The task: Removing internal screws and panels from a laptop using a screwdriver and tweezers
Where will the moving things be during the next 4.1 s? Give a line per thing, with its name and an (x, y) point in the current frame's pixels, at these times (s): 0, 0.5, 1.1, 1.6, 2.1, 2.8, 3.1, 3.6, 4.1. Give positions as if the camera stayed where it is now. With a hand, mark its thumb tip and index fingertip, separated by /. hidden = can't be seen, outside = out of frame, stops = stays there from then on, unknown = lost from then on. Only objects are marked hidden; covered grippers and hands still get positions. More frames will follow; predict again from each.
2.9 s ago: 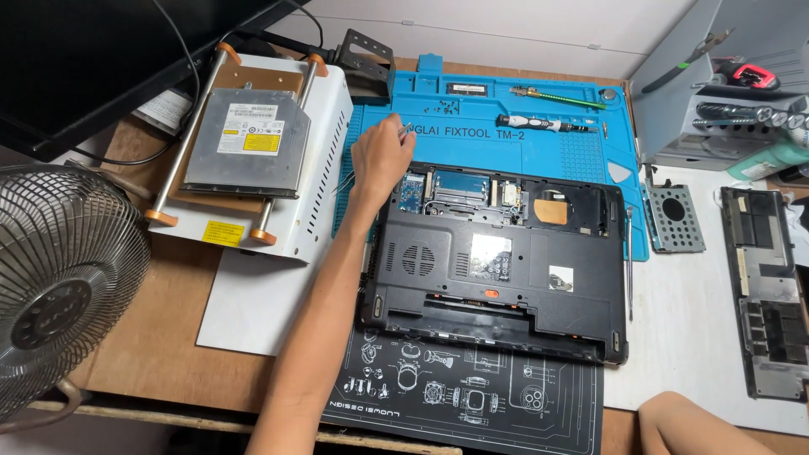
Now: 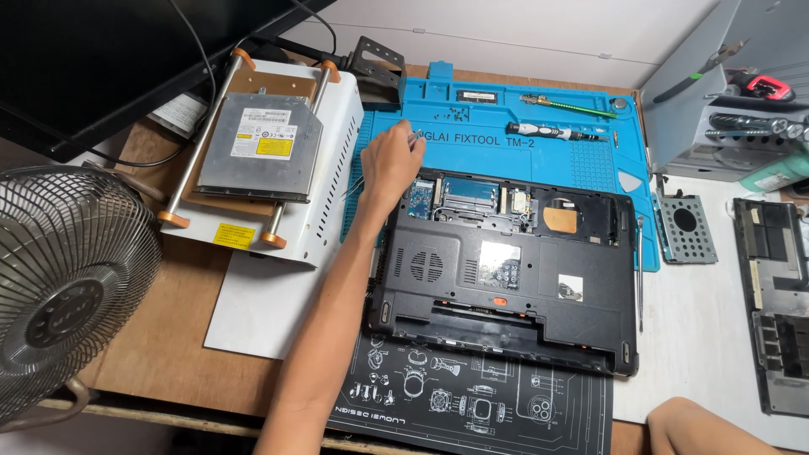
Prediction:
blue-capped black screwdriver: hidden hidden (745, 137) (580, 132) (584, 130) (577, 140) (579, 138) (585, 137) (578, 138)

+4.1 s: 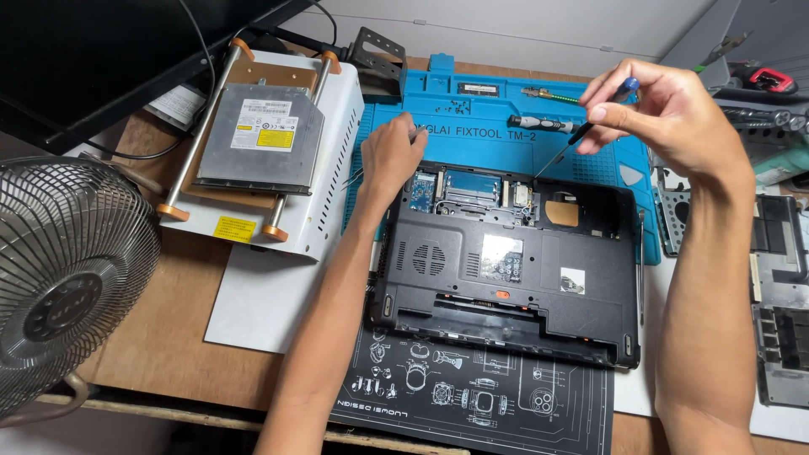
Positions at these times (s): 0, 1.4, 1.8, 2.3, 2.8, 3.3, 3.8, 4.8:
metal tweezers: (416, 131) (416, 131) (416, 132) (416, 131) (415, 131) (416, 132) (419, 130) (449, 103)
left hand: (425, 131)/(412, 143) (425, 130)/(411, 143) (425, 130)/(412, 143) (425, 131)/(411, 143) (425, 130)/(410, 142) (426, 131)/(410, 144) (429, 134)/(415, 134) (436, 102)/(428, 89)
right hand: (591, 117)/(593, 110) (600, 122)/(599, 105) (605, 116)/(609, 95) (608, 109)/(607, 87) (613, 105)/(610, 85) (610, 109)/(609, 91) (616, 99)/(618, 80) (604, 105)/(603, 85)

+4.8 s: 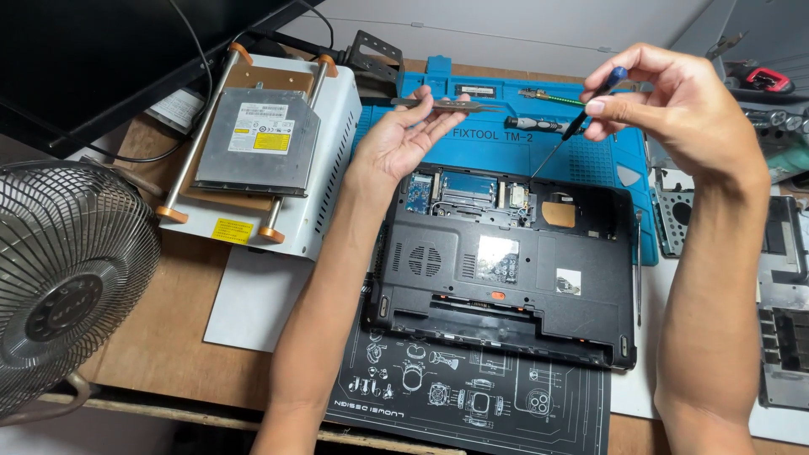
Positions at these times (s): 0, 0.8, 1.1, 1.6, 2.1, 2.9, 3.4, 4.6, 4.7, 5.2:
blue-capped black screwdriver: (575, 125) (572, 120) (594, 103) (616, 70) (608, 75) (609, 68) (587, 86) (690, 133) (696, 134) (703, 134)
metal tweezers: (445, 105) (446, 93) (453, 103) (454, 104) (456, 107) (411, 103) (406, 104) stops
left hand: (431, 103)/(424, 91) (444, 95)/(442, 82) (454, 106)/(453, 91) (460, 108)/(457, 96) (462, 110)/(461, 99) (424, 100)/(418, 99) (410, 103)/(408, 95) stops
right hand: (596, 106)/(595, 86) (580, 112)/(582, 91) (612, 86)/(618, 58) (674, 29)/(704, 2) (662, 33)/(682, 11) (673, 27)/outside (618, 61)/(642, 26) (703, 120)/(711, 103) (707, 122)/(716, 102) (713, 127)/(721, 107)

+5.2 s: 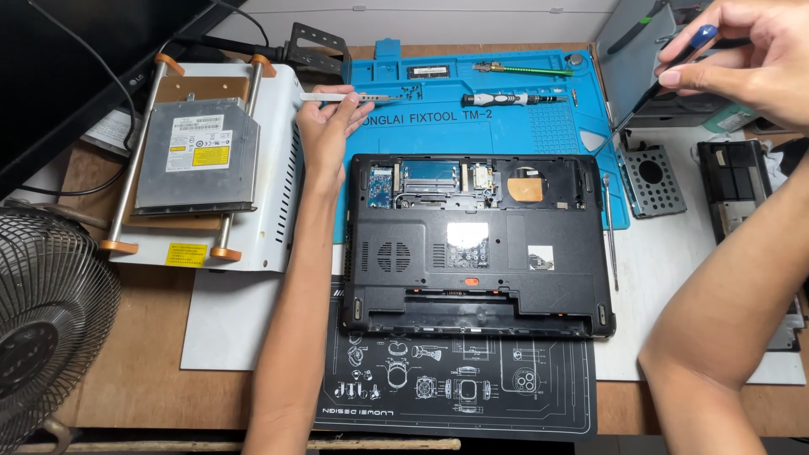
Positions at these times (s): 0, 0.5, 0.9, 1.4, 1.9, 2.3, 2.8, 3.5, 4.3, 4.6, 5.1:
blue-capped black screwdriver: (655, 88) (650, 92) (655, 97) (648, 101) (552, 55) (360, 177) (343, 181) (342, 126) (320, 112) stops
metal tweezers: (350, 97) (349, 98) (350, 97) (347, 98) (349, 99) (343, 98) (345, 98) (343, 98) (332, 97) (329, 98) (324, 100)
right hand: (664, 80)/(669, 58) (660, 85)/(669, 62) (668, 92)/(680, 71) (658, 94)/(661, 74) (574, 25)/(575, 9) (369, 168)/(366, 159) (342, 176)/(347, 168) (341, 102)/(346, 101) (310, 91)/(323, 47) (309, 87)/(333, 70) (308, 92)/(321, 77)

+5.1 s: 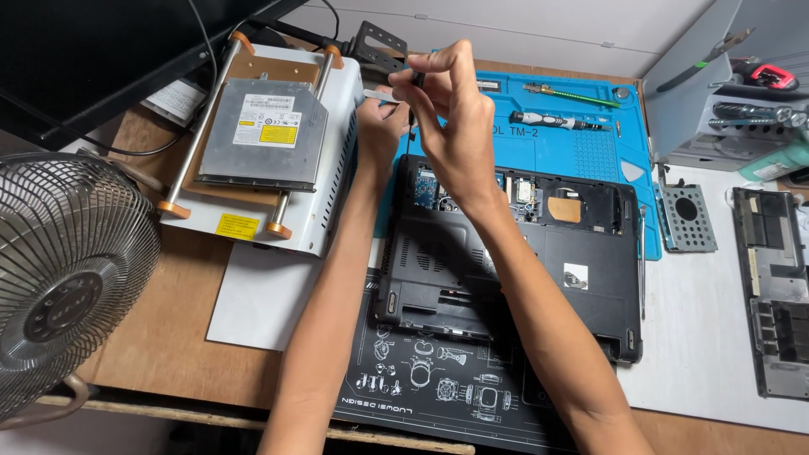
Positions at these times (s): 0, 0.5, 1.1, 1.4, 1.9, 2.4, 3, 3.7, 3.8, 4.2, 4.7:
blue-capped black screwdriver: (413, 107) (414, 96) (433, 100) (445, 99) (450, 99) (475, 60) (441, 110) (546, 70) (523, 70) (437, 109) (587, 112)
metal tweezers: (386, 97) (388, 97) (413, 56) (431, 32) hidden hidden (426, 38) (434, 60) (428, 60) (408, 75) (424, 76)
left hand: (410, 95)/(406, 101) (407, 93)/(406, 96) (410, 54)/(423, 56) (444, 30)/(465, 5) outside outside (428, 30)/outside (429, 45)/(438, 30) (421, 45)/(431, 34) (411, 65)/(421, 66) (420, 60)/(432, 57)
right hand: (401, 85)/(419, 73) (403, 88)/(413, 47) (434, 62)/(450, 59) (452, 62)/outside (461, 65)/outside (460, 63)/outside (434, 91)/(455, 82) (562, 34)/(572, 36) (542, 37)/(551, 37) (434, 85)/(451, 81) (605, 77)/(608, 77)

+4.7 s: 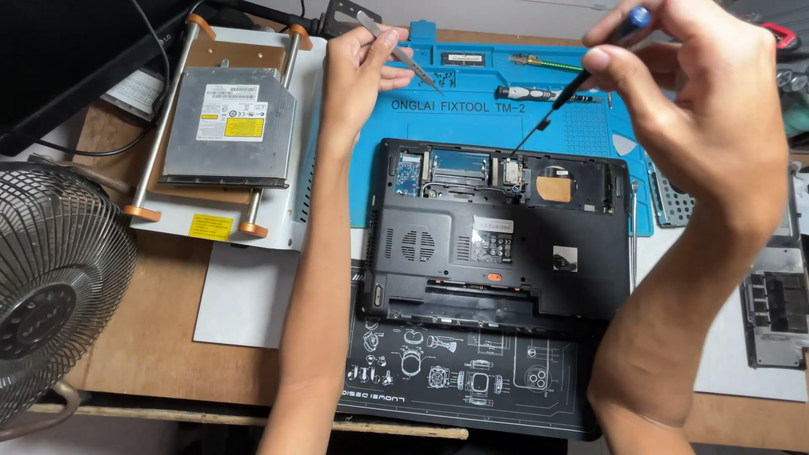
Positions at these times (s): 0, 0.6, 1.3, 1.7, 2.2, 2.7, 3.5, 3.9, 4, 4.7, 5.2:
blue-capped black screwdriver: (571, 88) (613, 89) (726, 63) (635, 92) (567, 66) (540, 128) (525, 123) (517, 111) (500, 104) (449, 107) (449, 107)
metal tweezers: (399, 53) (438, 61) (496, 97) (531, 90) (552, 100) (487, 190) (533, 156) (526, 147) (523, 143) (507, 148) (509, 149)
left hand: (393, 36)/(407, 31) (434, 43)/(450, 41) (503, 93)/(509, 90) (549, 83)/(563, 112) (562, 101)/(562, 149) (531, 167)/(510, 194) (516, 164)/(498, 185) (511, 148)/(492, 169) (500, 142)/(477, 163) (452, 141)/(441, 153) (454, 147)/(446, 153)
right hand: (590, 49)/(593, 48) (632, 57)/(641, 54) outside/(739, 14) (628, 31)/(590, 51) (633, 23)/outside (526, 180)/(534, 145) (546, 166)/(562, 155) (537, 160)/(533, 153) (542, 155)/(539, 150) stops

